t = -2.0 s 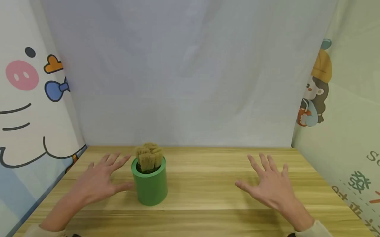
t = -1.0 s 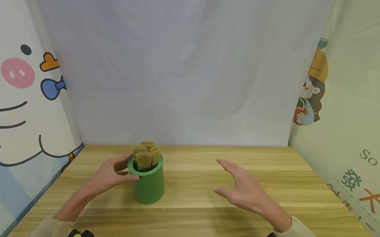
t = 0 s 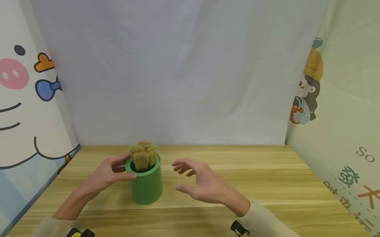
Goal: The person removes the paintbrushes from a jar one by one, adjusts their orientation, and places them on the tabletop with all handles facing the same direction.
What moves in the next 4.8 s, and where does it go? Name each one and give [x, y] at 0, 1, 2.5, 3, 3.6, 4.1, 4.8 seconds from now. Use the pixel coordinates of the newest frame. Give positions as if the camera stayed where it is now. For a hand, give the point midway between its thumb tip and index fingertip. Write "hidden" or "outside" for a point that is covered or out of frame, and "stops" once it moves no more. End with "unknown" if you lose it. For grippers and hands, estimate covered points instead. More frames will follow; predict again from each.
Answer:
wide yellow-handled paintbrush: [141, 163] [141, 163] [141, 164] [143, 163] [148, 157] [151, 145] [175, 137]
right hand: [172, 173] [149, 163] [143, 158] [145, 152] [148, 143] [155, 128] [180, 117]

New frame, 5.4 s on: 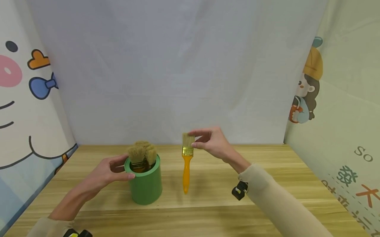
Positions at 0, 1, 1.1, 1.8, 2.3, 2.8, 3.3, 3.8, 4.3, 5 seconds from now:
wide yellow-handled paintbrush: [187, 162] [183, 180] [183, 181] [181, 186] stops
right hand: [187, 139] [183, 155] [183, 156] [182, 163] [181, 166] [180, 165] [180, 165] [183, 159] [184, 153] [171, 155]

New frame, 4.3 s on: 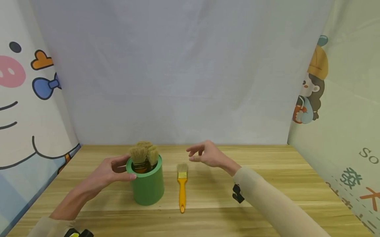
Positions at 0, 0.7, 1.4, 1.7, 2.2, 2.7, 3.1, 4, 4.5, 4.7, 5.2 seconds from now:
right hand: [186, 153] [173, 156] [160, 152] [156, 153] [155, 157] [152, 157] [154, 153] [154, 144] [157, 151] [156, 152] [152, 159]

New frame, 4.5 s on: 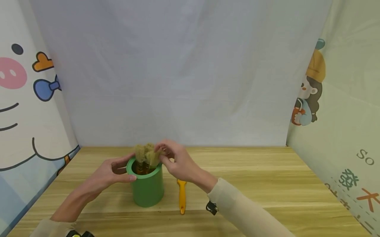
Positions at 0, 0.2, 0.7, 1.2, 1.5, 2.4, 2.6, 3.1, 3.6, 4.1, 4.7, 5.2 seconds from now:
narrow yellow-handled paintbrush: hidden hidden [149, 161] [149, 161] [149, 162] [153, 157] [153, 154] [157, 144] [171, 142] [184, 153] [197, 170] [200, 180]
right hand: [156, 152] [156, 153] [152, 160] [149, 160] [148, 160] [153, 145] [153, 140] [160, 124] [172, 119] [183, 129] [194, 145] [198, 154]

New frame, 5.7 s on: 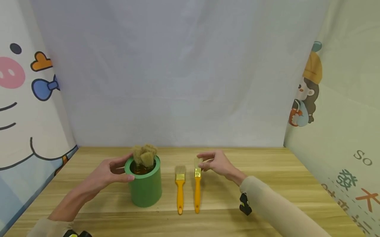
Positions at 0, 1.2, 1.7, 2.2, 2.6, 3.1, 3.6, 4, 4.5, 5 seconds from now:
narrow yellow-handled paintbrush: [198, 184] [193, 187] [194, 189] [195, 191] [194, 195] stops
right hand: [196, 159] [190, 165] [190, 166] [191, 166] [193, 162] [188, 160] [178, 164] [167, 163] [155, 163] [149, 164]

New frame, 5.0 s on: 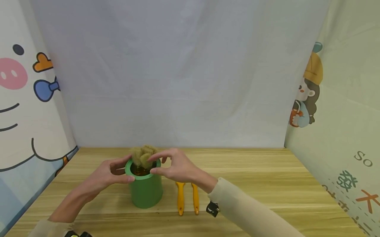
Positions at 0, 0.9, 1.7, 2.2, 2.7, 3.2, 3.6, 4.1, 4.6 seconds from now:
narrow yellow-handled paintbrush: hidden [141, 165] [143, 163] [148, 160] [151, 154] [153, 148] [160, 141] [178, 152] [192, 170]
right hand: [149, 164] [140, 164] [144, 162] [148, 156] [150, 144] [154, 131] [161, 123] [178, 133] [189, 148]

